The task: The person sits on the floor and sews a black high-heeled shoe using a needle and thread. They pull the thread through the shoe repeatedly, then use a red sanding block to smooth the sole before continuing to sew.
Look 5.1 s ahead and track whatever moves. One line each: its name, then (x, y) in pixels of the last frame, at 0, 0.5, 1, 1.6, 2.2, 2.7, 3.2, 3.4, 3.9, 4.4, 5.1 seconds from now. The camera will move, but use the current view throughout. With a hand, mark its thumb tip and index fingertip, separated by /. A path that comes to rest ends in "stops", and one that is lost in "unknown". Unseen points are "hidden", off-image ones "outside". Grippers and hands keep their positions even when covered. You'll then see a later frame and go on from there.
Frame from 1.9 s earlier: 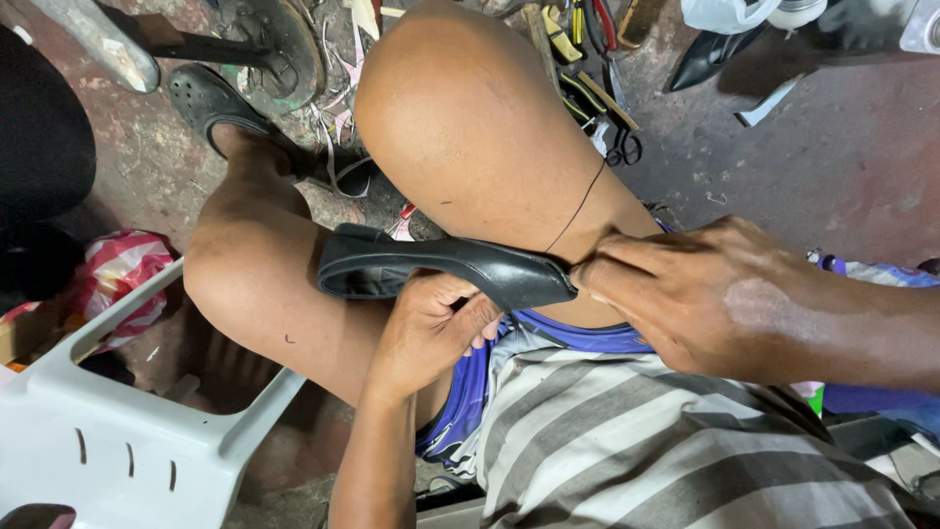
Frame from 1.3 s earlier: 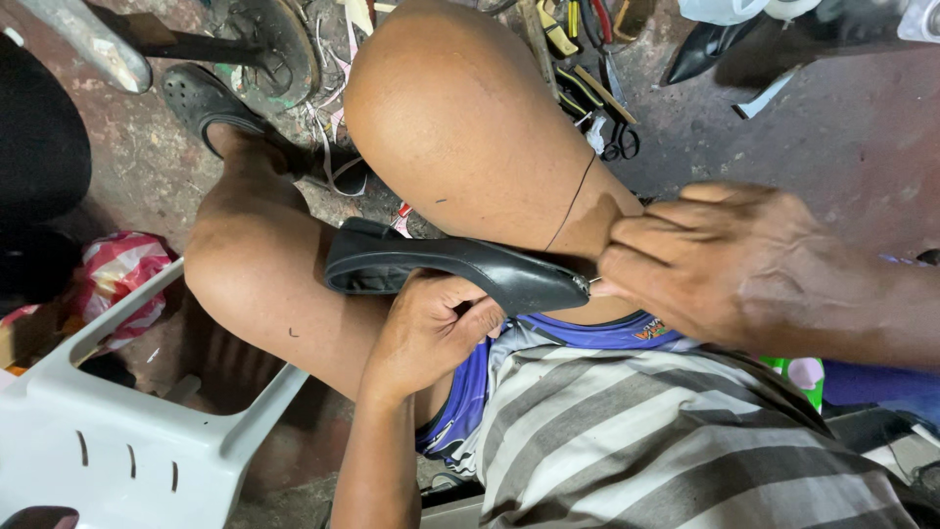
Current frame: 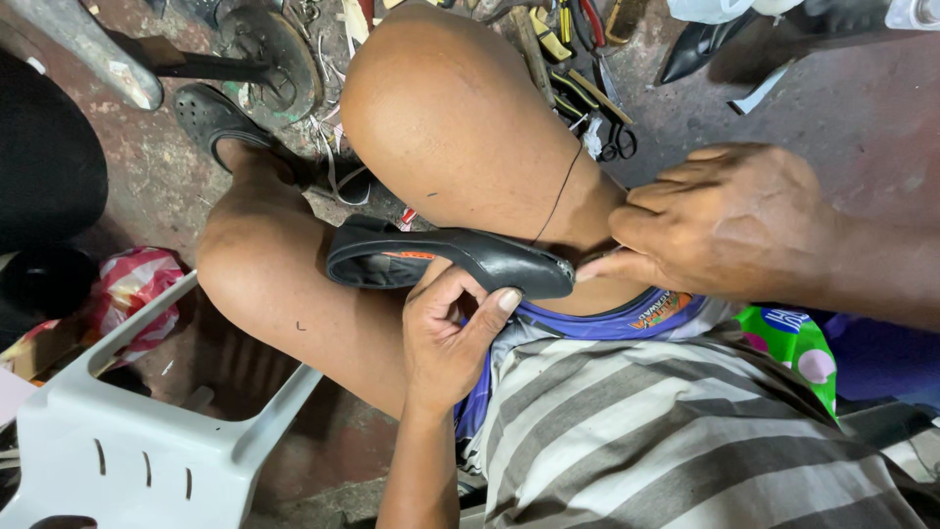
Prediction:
black low-heeled shoe with orange insole: (451, 254) (446, 262) (447, 269) stops
wooden-handled sewing awl: (595, 256) (616, 262) hidden hidden (693, 240) (677, 263) (662, 285) (665, 289) (677, 295) (697, 290) hidden
black thread: (560, 197) (553, 207) (549, 209) (547, 221) (534, 243) (533, 245) (530, 250) (531, 244) (533, 236) (519, 235) (597, 279)
left hand: (516, 292)/(492, 311) (502, 299)/(479, 292) (592, 312)/(581, 301) (487, 311)/(472, 288) (482, 344)/(464, 303) (484, 344)/(472, 314) (530, 339)/(510, 307) (567, 336)/(553, 311) (550, 360)/(552, 352) (541, 372)/(544, 316) (608, 379)/(560, 261)
right hand: (608, 285)/(651, 239) (634, 278)/(652, 242) (624, 294)/(632, 260) (548, 346)/(551, 302) (636, 296)/(641, 306) (609, 279)/(581, 283) (590, 311)/(584, 316) (591, 324)/(587, 323) (593, 326)/(586, 316) (619, 334)/(617, 325) (688, 168)/(676, 164)

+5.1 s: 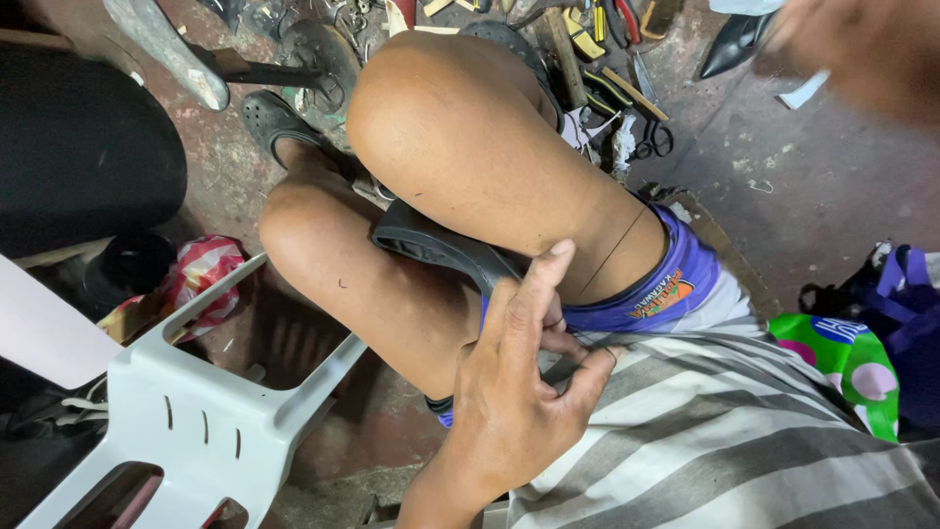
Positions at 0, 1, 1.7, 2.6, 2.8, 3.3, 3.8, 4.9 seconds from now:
black low-heeled shoe with orange insole: (458, 256) (458, 256) (520, 279) (518, 276) (510, 276) (499, 279) (509, 283) (507, 288)
wooden-handled sewing awl: hidden (654, 311) hidden (647, 265) (634, 270) (626, 261) (653, 284) hidden
black thread: (605, 262) hidden (641, 215) (655, 211) (414, 348) (400, 336) (391, 341) (393, 331)
left hand: (610, 357)/(556, 238) (586, 366)/(560, 295) (540, 319)/(547, 306) (435, 322)/(426, 370) (319, 363)/(339, 415) (393, 340)/(358, 343) (511, 309)/(481, 291) (521, 302)/(492, 322)
right hand: (702, 150)/(691, 147) (646, 339)/(606, 290) (578, 350)/(555, 254) (592, 312)/(571, 257) (587, 313)/(560, 260) (580, 320)/(554, 246) (622, 351)/(574, 205) (650, 321)/(590, 252)

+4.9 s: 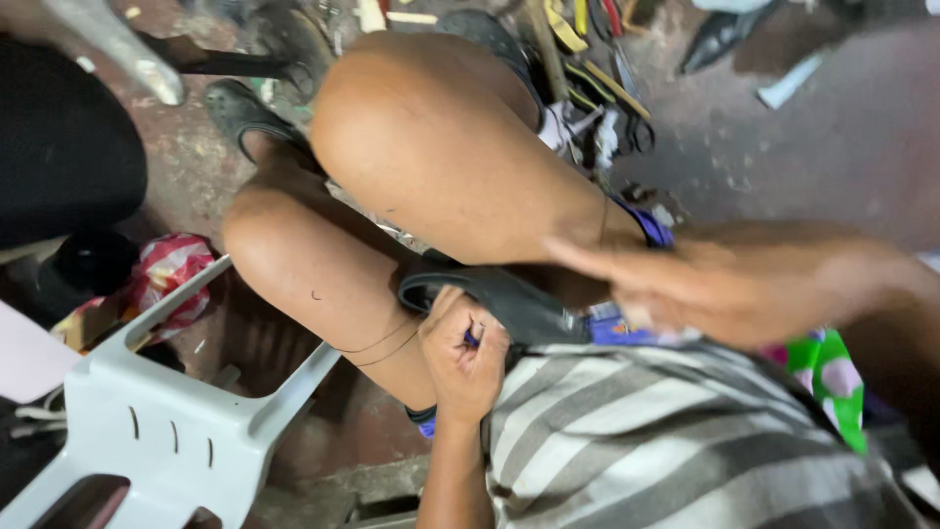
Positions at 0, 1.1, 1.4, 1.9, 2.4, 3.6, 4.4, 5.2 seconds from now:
black low-heeled shoe with orange insole: (492, 297) (499, 295) (493, 291) (497, 298) (496, 312) (419, 308) (436, 307) (422, 310)
wooden-handled sewing awl: hidden (596, 299) (604, 302) (637, 284) (680, 261) (555, 292) (519, 315) hidden
black thread: (376, 347) (382, 350) (377, 346) (378, 354) (372, 364) (520, 241) stops
left hand: (506, 310)/(478, 331) (416, 345)/(440, 343) (499, 317)/(496, 316) (531, 319)/(513, 327) (523, 324)/(494, 347) (461, 314)/(458, 304) (447, 312)/(455, 290) (477, 311)/(472, 295)
right hand: (638, 324)/(575, 254) (572, 359)/(548, 278) (565, 346)/(545, 276) (583, 343)/(551, 298) (666, 287)/(664, 315) (492, 323)/(482, 305) (464, 331)/(461, 324) (486, 315)/(482, 299)

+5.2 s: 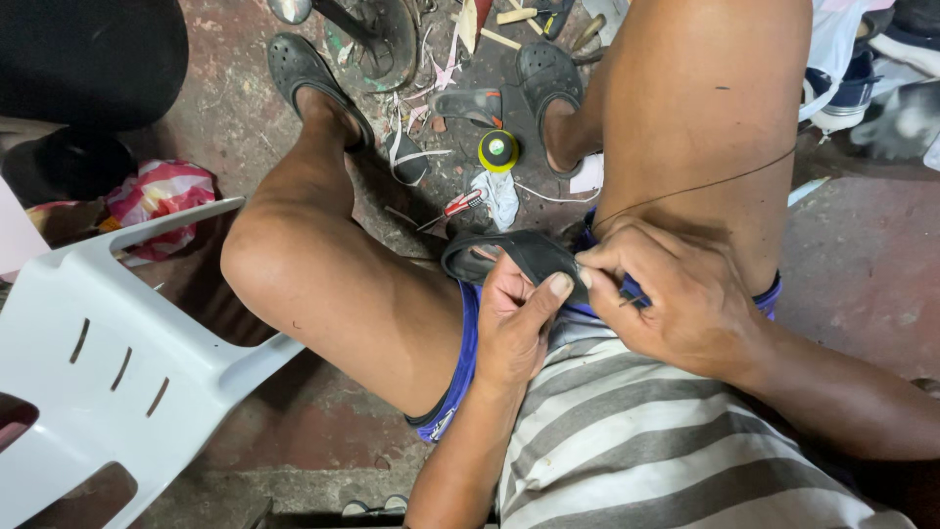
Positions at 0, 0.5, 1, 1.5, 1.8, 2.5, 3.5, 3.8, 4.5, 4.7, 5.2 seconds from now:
black low-heeled shoe with orange insole: (521, 259) (523, 264) (540, 268) (535, 265) (526, 265) (537, 267) (563, 250) (565, 242) (560, 230) (563, 235) (570, 235)
wooden-handled sewing awl: hidden hidden (656, 263) (654, 285) (664, 284) (688, 281) (719, 276) (699, 277) (777, 248) (770, 213) (758, 214)
black thread: (705, 185) (705, 185) (705, 185) (705, 185) (705, 185) (705, 185) (705, 185) (740, 188) (723, 166) (702, 181) (677, 177)
left hand: (561, 283)/(555, 270) (563, 277)/(563, 265) (549, 284)/(555, 275) (539, 282)/(550, 265) (560, 277)/(560, 267) (552, 295)/(558, 277) (590, 282)/(584, 267) (602, 276)/(567, 288) (593, 266)/(558, 279) (585, 264)/(546, 283) (652, 291)/(638, 263)
right hand: (588, 279)/(594, 261) (584, 256)/(601, 260) (588, 265)/(589, 277) (582, 295)/(583, 277) (590, 285)/(593, 266) (623, 283)/(609, 272) (651, 294)/(659, 261) (644, 285)/(660, 265) (754, 205)/(751, 244) (734, 199)/(740, 240) (731, 183)/(722, 218)

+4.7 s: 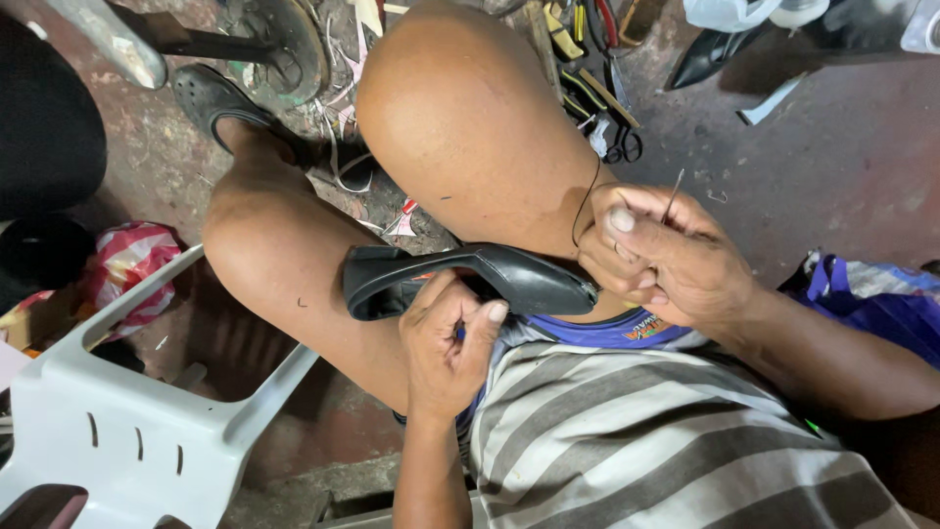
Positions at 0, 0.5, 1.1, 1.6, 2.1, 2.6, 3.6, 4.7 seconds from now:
black low-heeled shoe with orange insole: (470, 275) (468, 285) (454, 357) (407, 384) (389, 331) (392, 316) (405, 315) (389, 310)
wooden-handled sewing awl: (664, 220) (640, 239) (566, 356) (501, 415) (566, 273) hidden hidden hidden
black thread: (582, 206) (560, 201) (588, 234) (551, 241) stops
left hand: (498, 301)/(465, 329) (561, 328)/(545, 295) (441, 408)/(462, 343) (346, 476)/(392, 343) (350, 436)/(374, 303) (383, 427)/(388, 296) (413, 424)/(416, 312) (469, 361)/(455, 341)
right hand: (622, 216)/(642, 253) (603, 212)/(608, 245) (503, 399)/(502, 389) (457, 433)/(433, 419) (558, 234)/(543, 262) (555, 326)/(543, 311) (469, 441)/(397, 439) (538, 374)/(466, 356)

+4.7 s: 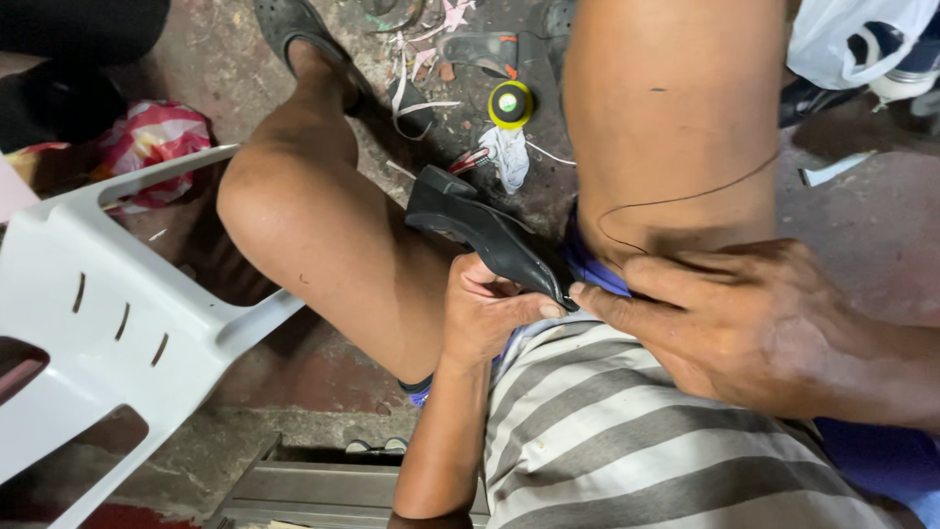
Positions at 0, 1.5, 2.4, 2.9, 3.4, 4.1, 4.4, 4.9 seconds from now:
black low-heeled shoe with orange insole: (491, 235) (541, 217) (540, 220) (521, 194) (556, 202) (543, 225) stops
wooden-handled sewing awl: hidden (666, 279) (666, 263) hidden hidden (742, 248) (746, 251) (756, 249)
left hand: (562, 309)/(549, 286) (644, 273)/(639, 258) (647, 273)/(641, 256) (616, 240)/(594, 240) (353, 320)/(343, 314) (558, 263)/(556, 249) (480, 253)/(497, 268) (558, 262)/(544, 238)
right hand: (650, 335)/(589, 294) (724, 301)/(677, 257) (694, 294)/(675, 273) (527, 238)/(524, 221) (575, 208)/(573, 197) (684, 270)/(685, 258) (704, 278)/(681, 264) (717, 269)/(690, 258)

